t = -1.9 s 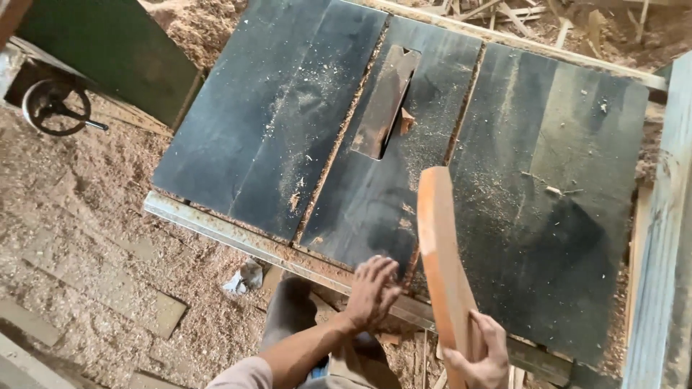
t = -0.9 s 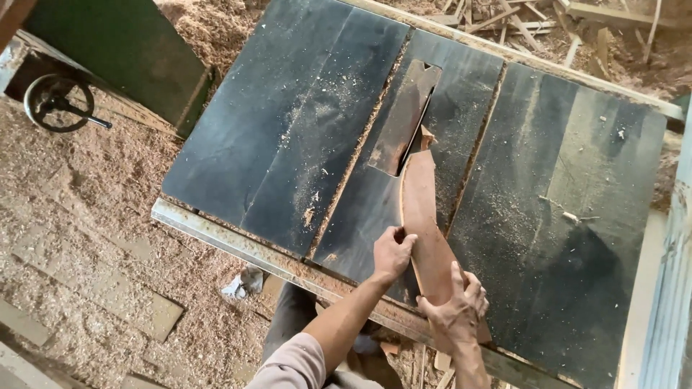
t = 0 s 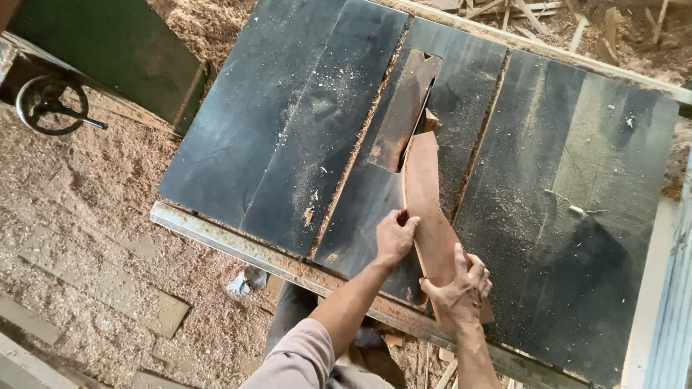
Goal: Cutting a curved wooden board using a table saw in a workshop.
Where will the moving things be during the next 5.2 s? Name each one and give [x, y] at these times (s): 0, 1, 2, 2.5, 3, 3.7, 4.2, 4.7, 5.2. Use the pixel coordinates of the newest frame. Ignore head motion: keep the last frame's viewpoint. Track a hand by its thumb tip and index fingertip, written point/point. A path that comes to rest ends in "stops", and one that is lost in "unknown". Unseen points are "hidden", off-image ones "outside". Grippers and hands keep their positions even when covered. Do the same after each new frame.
curved wooden board: [434, 229] [438, 214] [432, 220] [435, 218] [431, 223] [431, 215] [429, 211] [428, 211] [427, 203]
small wooden wedge offcut: [430, 120] [435, 106] [435, 107] [435, 107] [435, 107] [436, 103] stops
left hand: [417, 218]/[410, 214] [424, 199]/[414, 195] [417, 209]/[410, 207] [420, 205]/[410, 202] [416, 211]/[407, 207] [417, 201]/[408, 199] [416, 208]/[408, 205] [416, 208]/[408, 205] [415, 202]/[408, 201]
right hand: [424, 282]/[459, 246] [428, 264]/[463, 228] [422, 274]/[457, 238] [425, 269]/[459, 234] [421, 275]/[455, 239] [419, 265]/[455, 231] [415, 261]/[452, 229] [413, 260]/[450, 229] [409, 250]/[448, 219]

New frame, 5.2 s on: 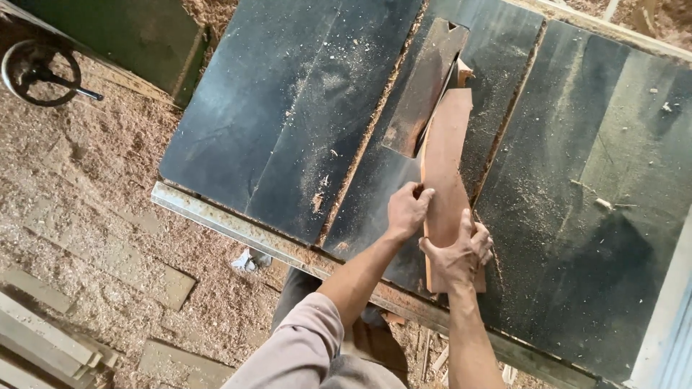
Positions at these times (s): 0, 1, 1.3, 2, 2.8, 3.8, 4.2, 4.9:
curved wooden board: [446, 191] [444, 179] [443, 187] [443, 168] [442, 165] [440, 164] [439, 165] [440, 157]
small wooden wedge offcut: [464, 71] [463, 65] [466, 67] [464, 58] [464, 56] [464, 56] [464, 56] [467, 50]
left hand: [432, 190]/[424, 187] [431, 183]/[423, 182] [430, 203]/[422, 199] [431, 183]/[423, 183] [426, 189]/[418, 186] [422, 191]/[415, 187] stops
right hand: [424, 240]/[467, 210] [419, 227]/[465, 200] [417, 232]/[463, 208] [417, 214]/[463, 189] [420, 201]/[460, 188] [410, 217]/[456, 190] [408, 218]/[453, 193] [417, 200]/[454, 183]

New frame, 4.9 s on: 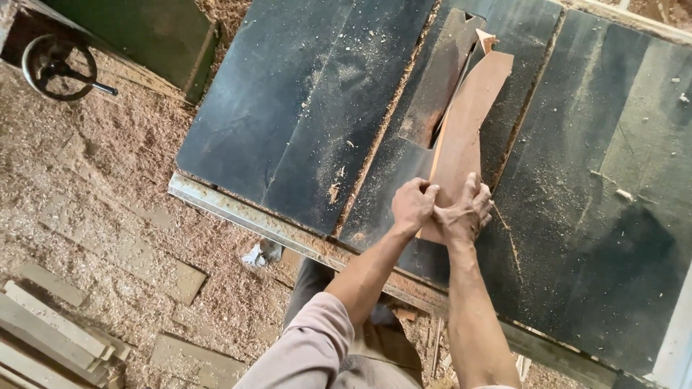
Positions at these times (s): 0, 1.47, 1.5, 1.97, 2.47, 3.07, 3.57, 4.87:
curved wooden board: [458, 149] [455, 151] [457, 149] [474, 160] [513, 267] [500, 268] [486, 271] [449, 270]
left hand: [437, 187]/[429, 185] [429, 186]/[423, 189] [431, 184]/[425, 187] [450, 197]/[440, 202] [505, 301]/[478, 265] [471, 281]/[464, 263] [485, 314]/[459, 248] [432, 287]/[418, 257]
right hand: [434, 193]/[472, 175] [420, 202]/[462, 188] [421, 197]/[462, 187] [444, 213]/[487, 200] [508, 341]/[494, 325] [477, 340]/[465, 322] [435, 325]/[425, 319] [429, 316]/[473, 300]

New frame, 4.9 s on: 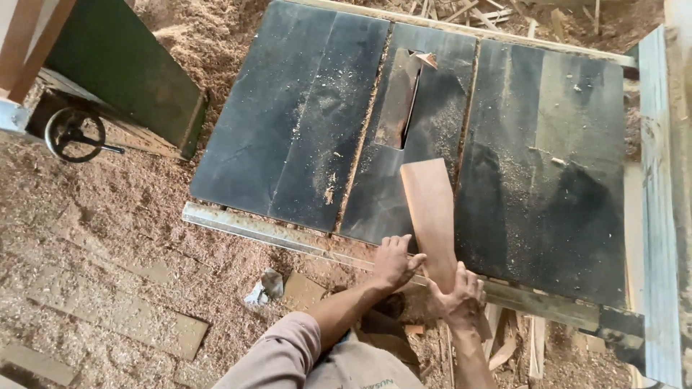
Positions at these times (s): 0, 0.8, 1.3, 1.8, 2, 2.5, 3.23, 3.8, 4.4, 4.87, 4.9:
curved wooden board: [436, 240] [432, 226] [427, 217] [426, 210] [427, 208] [425, 205] [427, 195] [428, 189] [428, 185] [426, 199] [427, 200]
left hand: [425, 256]/[409, 235] [431, 239]/[418, 235] [429, 232]/[417, 230] [428, 226]/[416, 227] [427, 224]/[417, 227] [428, 221]/[416, 223] [428, 211]/[417, 214] [429, 204]/[418, 207] [432, 202]/[417, 201] [429, 216]/[418, 219] [429, 217]/[418, 219]
right hand: [427, 283]/[461, 263] [436, 289]/[468, 257] [444, 280]/[468, 245] [440, 267]/[465, 237] [440, 266]/[465, 235] [440, 261]/[465, 231] [440, 251]/[467, 221] [442, 243]/[467, 214] [443, 240]/[468, 211] [443, 258]/[467, 227] [443, 259]/[467, 227]

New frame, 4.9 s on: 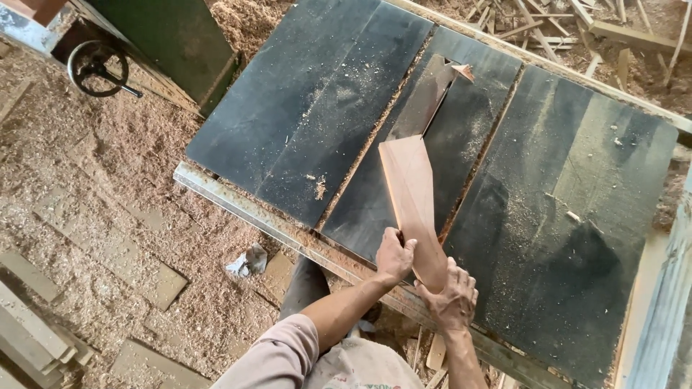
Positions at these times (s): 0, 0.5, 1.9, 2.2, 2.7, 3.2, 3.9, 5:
curved wooden board: [416, 219] [415, 221] [429, 201] [430, 199] [432, 196] [434, 192] [437, 185] [442, 173]
left hand: [413, 238]/[402, 238] [415, 240]/[403, 241] [428, 222]/[414, 218] [429, 219]/[415, 216] [431, 216]/[416, 213] [432, 211]/[418, 208] [436, 204]/[421, 201] [441, 193]/[426, 191]
right hand: [418, 284]/[452, 258] [421, 287]/[455, 259] [432, 265]/[465, 239] [433, 262]/[466, 235] [435, 257]/[468, 232] [436, 253]/[469, 228] [439, 245]/[473, 220] [443, 232]/[477, 208]

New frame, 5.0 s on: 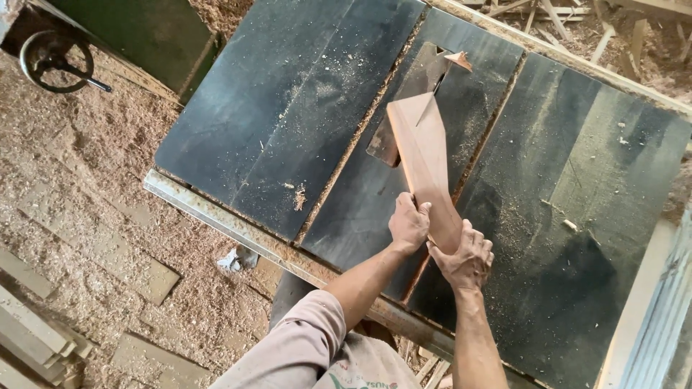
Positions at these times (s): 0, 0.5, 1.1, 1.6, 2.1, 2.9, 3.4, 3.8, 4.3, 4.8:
curved wooden board: [430, 183] [433, 177] [436, 168] [441, 174] [448, 170] [481, 263] [473, 228] [471, 216] [476, 206] [481, 195]
left hand: [428, 205]/[413, 200] [431, 198]/[416, 195] [436, 190]/[421, 186] [427, 226]/[418, 207] [414, 253]/[414, 237] [425, 245]/[417, 232] [435, 223]/[418, 214] [434, 210]/[418, 203] [438, 197]/[422, 192] [443, 186]/[427, 180]
right hand: [431, 247]/[467, 222] [434, 242]/[470, 216] [438, 234]/[474, 207] [439, 227]/[475, 204] [437, 214]/[476, 191] [486, 308]/[519, 276] [488, 264]/[508, 226] [490, 249]/[507, 210] [492, 239]/[510, 199] [497, 228]/[515, 188]

